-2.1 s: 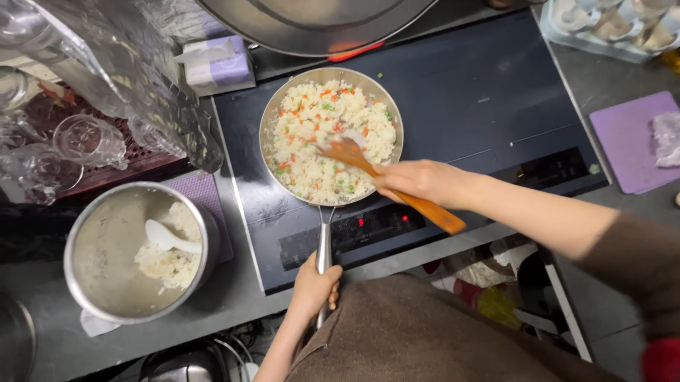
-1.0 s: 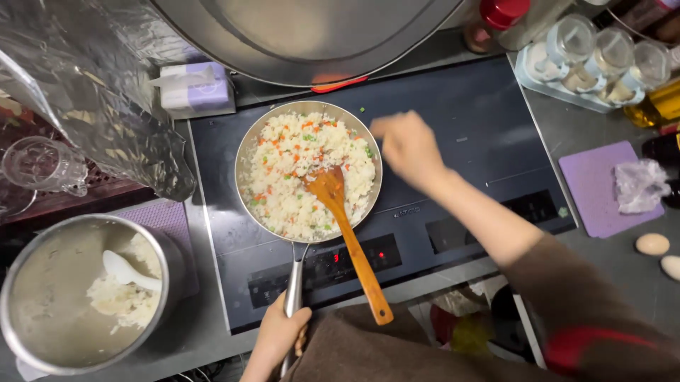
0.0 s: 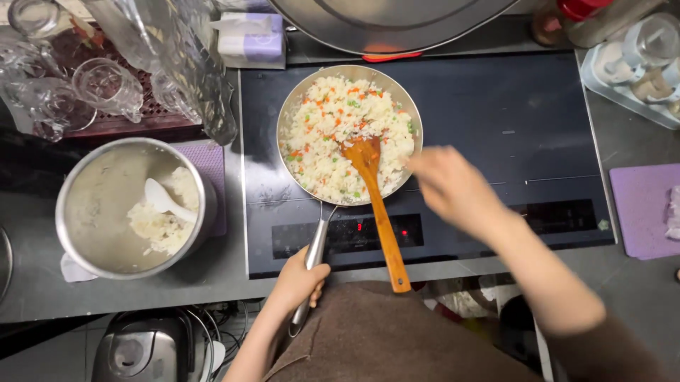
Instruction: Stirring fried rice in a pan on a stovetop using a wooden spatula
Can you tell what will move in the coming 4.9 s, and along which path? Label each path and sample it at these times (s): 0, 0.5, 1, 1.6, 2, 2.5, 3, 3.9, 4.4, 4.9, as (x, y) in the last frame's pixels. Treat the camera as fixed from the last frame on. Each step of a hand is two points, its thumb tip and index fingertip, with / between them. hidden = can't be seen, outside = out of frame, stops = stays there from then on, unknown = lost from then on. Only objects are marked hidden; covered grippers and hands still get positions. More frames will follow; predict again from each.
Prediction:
wooden spatula: (379, 209) (416, 158) (379, 117) (379, 107) (365, 45) (385, 148) (402, 156) (413, 161) (388, 155) (407, 181)
left hand: (323, 275)/(319, 269) (327, 275)/(328, 263) (323, 276)/(325, 262) (324, 273)/(326, 263) (325, 271)/(329, 259) (325, 273)/(330, 258) (324, 274)/(327, 262) (329, 273)/(333, 258) stops
right hand: (424, 181)/(408, 164) (394, 147)/(397, 161) (352, 100)/(358, 123) (365, 78)/(364, 99) (351, 20)/(354, 49) (361, 133)/(372, 151) (395, 162)/(387, 149) (411, 170)/(404, 156) (389, 168)/(387, 155) (397, 177)/(401, 166)

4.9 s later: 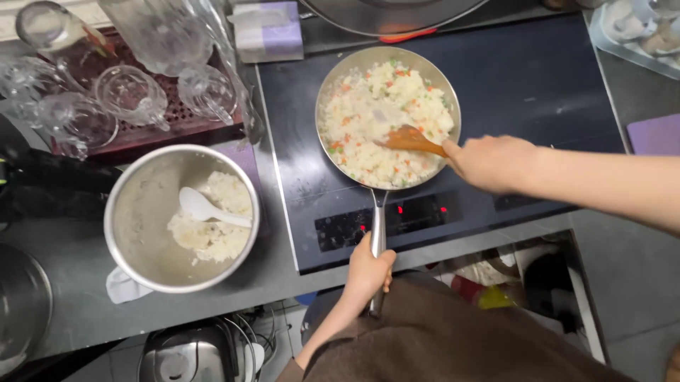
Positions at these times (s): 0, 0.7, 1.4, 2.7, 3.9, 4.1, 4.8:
wooden spatula: (452, 154) (453, 138) (444, 122) (486, 116) (465, 34) (407, 107) (448, 83)
right hand: (452, 150)/(449, 140) (437, 139)/(436, 131) (432, 114)/(432, 115) (472, 130)/(463, 120) (468, 13)/(462, 32) (411, 88)/(409, 100) (417, 74)/(428, 101)

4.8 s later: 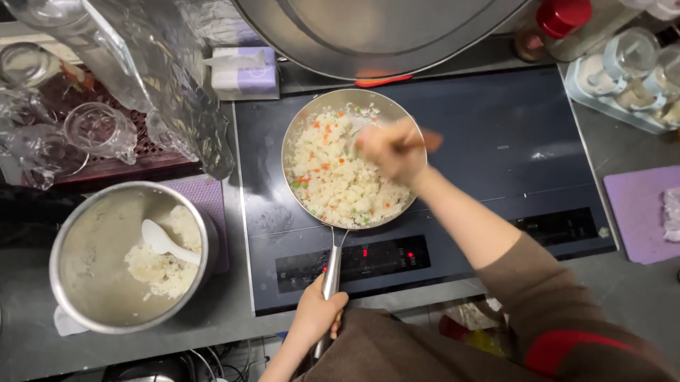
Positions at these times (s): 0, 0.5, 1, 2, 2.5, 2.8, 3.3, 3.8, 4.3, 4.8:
wooden spatula: (395, 142) (421, 62) (458, 71) (439, 100) (435, 121) (465, 114) (468, 109) (466, 103) (422, 124) (332, 236)
left hand: (340, 301)/(338, 291) (338, 302)/(336, 292) (336, 302)/(335, 292) (343, 303)/(339, 295) (345, 302)/(343, 291) (346, 303)/(345, 289) (347, 303)/(347, 288) (347, 303)/(346, 292) (349, 303)/(346, 288) (350, 301)/(349, 300)
right hand: (364, 133)/(377, 157) (412, 24)/(420, 54) (455, 38)/(462, 71) (440, 77)/(428, 107) (435, 93)/(431, 124) (451, 90)/(444, 119) (471, 85)/(455, 111) (470, 81)/(455, 112) (398, 103)/(397, 127) (315, 238)/(323, 237)

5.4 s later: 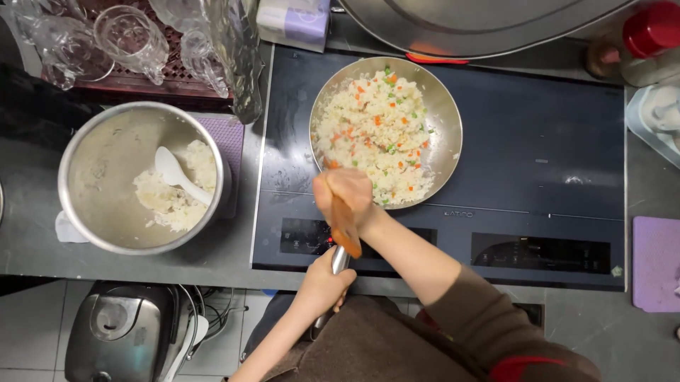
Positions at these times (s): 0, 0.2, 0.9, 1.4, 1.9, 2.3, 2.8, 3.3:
wooden spatula: (341, 210) (402, 120) (369, 139) (388, 138) (426, 100) (367, 158) (340, 1) (492, 125)
right hand: (324, 179)/(331, 202) (397, 113)/(389, 138) (362, 111)/(354, 145) (377, 113)/(359, 146) (411, 83)/(415, 74) (357, 132)/(345, 154) (338, 0)/(330, 20) (513, 94)/(487, 126)

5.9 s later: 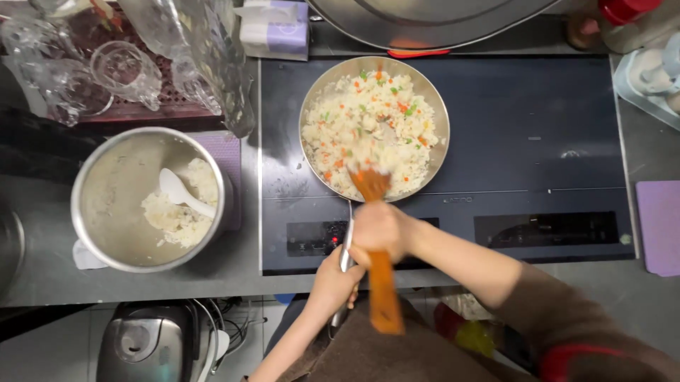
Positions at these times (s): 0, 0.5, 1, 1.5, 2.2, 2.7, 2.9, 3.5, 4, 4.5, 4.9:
wooden spatula: (378, 246) (408, 212) (403, 120) (431, 212) (363, 204) (386, 163) (409, 134) (380, 251) (438, 99) (447, 130) (358, 107)
right hand: (346, 230)/(373, 235) (356, 192)/(365, 213) (381, 100)/(378, 137) (393, 188)/(408, 213) (355, 171)/(374, 197) (355, 151)/(373, 180) (365, 135)/(390, 171) (350, 228)/(374, 239) (419, 81)/(417, 118) (431, 102)/(412, 132) (353, 88)/(344, 107)

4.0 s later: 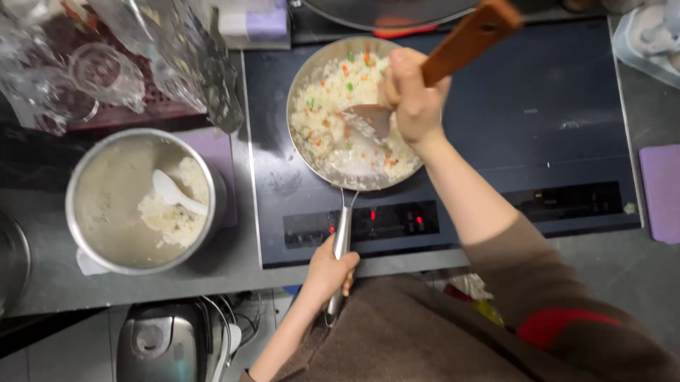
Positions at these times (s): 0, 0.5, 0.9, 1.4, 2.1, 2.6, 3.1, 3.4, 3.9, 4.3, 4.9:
wooden spatula: (423, 76) (434, 108) (342, 91) (354, 98) (377, 99) (357, 77) (341, 49) (374, 71) (464, 95) (462, 48) (399, 50)
right hand: (402, 59)/(403, 98) (415, 80)/(399, 114) (335, 72)/(328, 93) (341, 73)/(331, 110) (362, 69)/(348, 105) (338, 48)/(328, 85) (327, 30)/(318, 63) (367, 49)/(355, 73) (481, 56)/(461, 92) (448, 22)/(439, 65) (373, 49)/(383, 77)

